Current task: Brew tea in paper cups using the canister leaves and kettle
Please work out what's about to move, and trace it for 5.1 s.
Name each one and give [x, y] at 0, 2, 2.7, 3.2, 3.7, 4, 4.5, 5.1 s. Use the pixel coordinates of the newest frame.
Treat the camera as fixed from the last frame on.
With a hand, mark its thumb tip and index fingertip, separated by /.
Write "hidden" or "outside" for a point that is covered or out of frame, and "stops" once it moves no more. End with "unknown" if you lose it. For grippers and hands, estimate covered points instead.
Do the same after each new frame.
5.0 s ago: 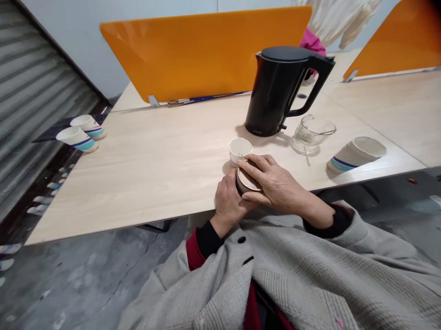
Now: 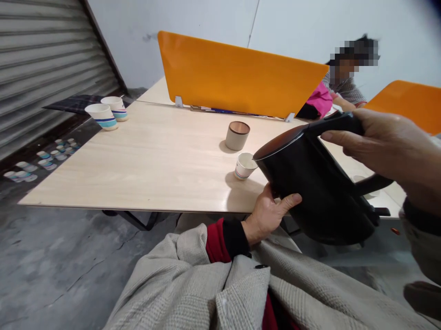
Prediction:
black electric kettle: [317, 183] [285, 124] [283, 123] [288, 121] stops
left hand: [304, 194]/[291, 179] [227, 186]/[225, 173] [227, 174]/[223, 166] [220, 172]/[216, 159] [230, 175]/[224, 163] stops
right hand: [321, 136]/[337, 133] [318, 105]/[321, 107] [309, 121]/[318, 114] [282, 152]/[299, 133] [251, 176]/[252, 165] stops

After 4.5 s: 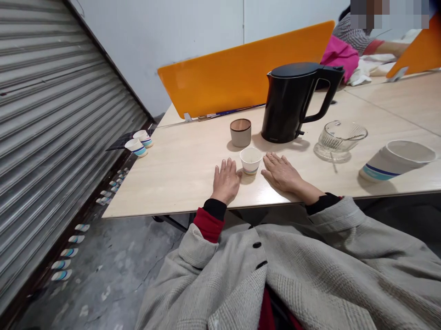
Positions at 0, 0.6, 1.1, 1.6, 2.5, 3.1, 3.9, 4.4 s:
right hand: [262, 170]/[263, 158] [262, 171]/[263, 158] [262, 171]/[263, 158] [262, 171]/[264, 158] [262, 171]/[264, 158] [262, 171]/[264, 158] [264, 169]/[264, 156] [340, 135]/[361, 126]

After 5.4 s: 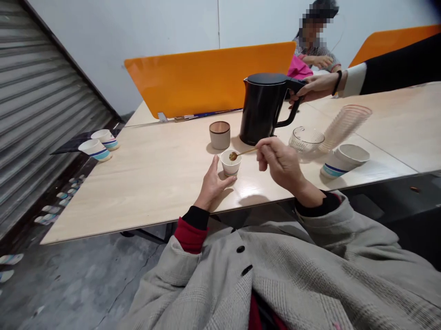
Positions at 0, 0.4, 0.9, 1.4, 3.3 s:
striped white paper cup: [231, 163] [230, 164] [230, 164] [229, 165] [221, 165]
small metal spoon: [244, 152] [234, 160] [233, 161] [233, 161] [308, 141]
right hand: [262, 145]/[257, 150] [237, 151]/[236, 156] [236, 151]/[234, 157] [238, 152]/[237, 157] [286, 163]/[294, 152]

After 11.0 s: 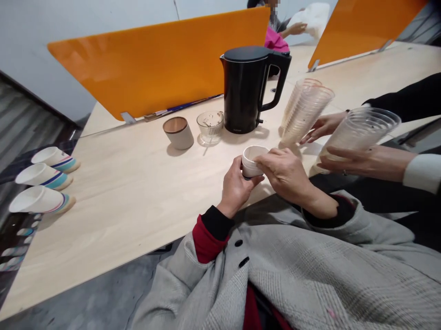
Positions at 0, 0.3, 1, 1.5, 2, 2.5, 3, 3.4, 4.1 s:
striped white paper cup: [256, 156] [282, 136] [364, 126] [309, 144] [219, 155] [189, 170] [185, 173] stops
blue-striped white paper cup: [252, 168] [259, 167] [303, 161] [301, 164] [299, 167] stops
left hand: [264, 177]/[250, 159] [268, 177]/[254, 159] [301, 172]/[294, 154] unknown
right hand: [260, 162]/[256, 168] [292, 150]/[281, 148] [388, 151]/[370, 135] [328, 158]/[319, 153] [227, 156]/[221, 159] [197, 168]/[192, 173] [196, 168]/[189, 160] [213, 142]/[210, 138] [177, 126]/[174, 114]

